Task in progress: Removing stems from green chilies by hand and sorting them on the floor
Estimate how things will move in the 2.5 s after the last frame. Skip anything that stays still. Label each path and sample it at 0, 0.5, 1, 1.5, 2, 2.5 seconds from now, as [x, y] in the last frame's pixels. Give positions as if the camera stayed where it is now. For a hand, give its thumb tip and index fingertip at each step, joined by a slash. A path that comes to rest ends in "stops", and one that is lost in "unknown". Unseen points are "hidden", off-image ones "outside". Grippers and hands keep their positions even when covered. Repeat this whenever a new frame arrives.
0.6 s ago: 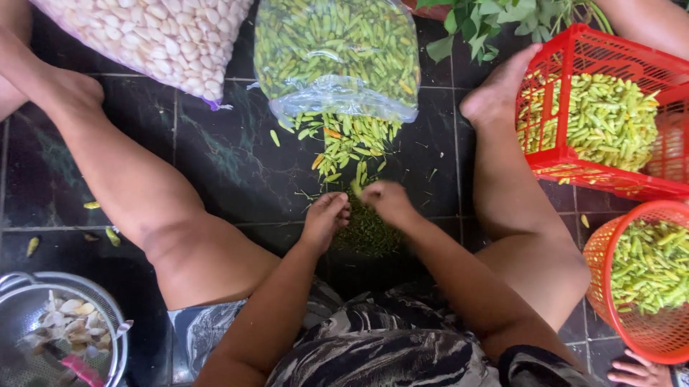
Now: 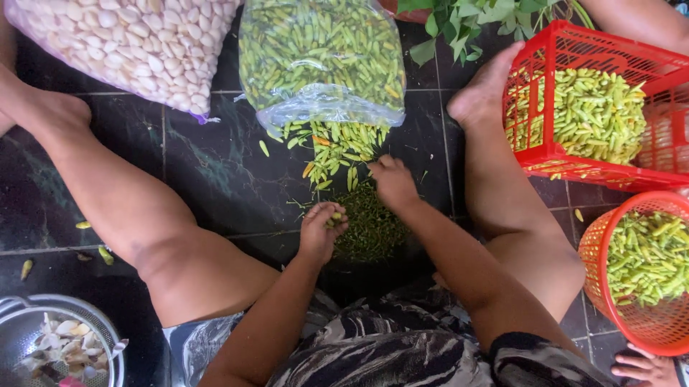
small handful of green chilies: [335, 218] [325, 212] [330, 214] [336, 215] [323, 211] [314, 215]
left hand: [331, 205]/[336, 205] [342, 206]/[343, 208] [334, 210]/[335, 204] [330, 202]/[336, 206] [313, 196]/[326, 196] [304, 197]/[319, 197]
right hand: [371, 175]/[371, 168] [352, 208]/[355, 213] [355, 163]/[360, 158] [357, 224]/[357, 225] [356, 169]/[357, 169] [340, 163]/[341, 164]

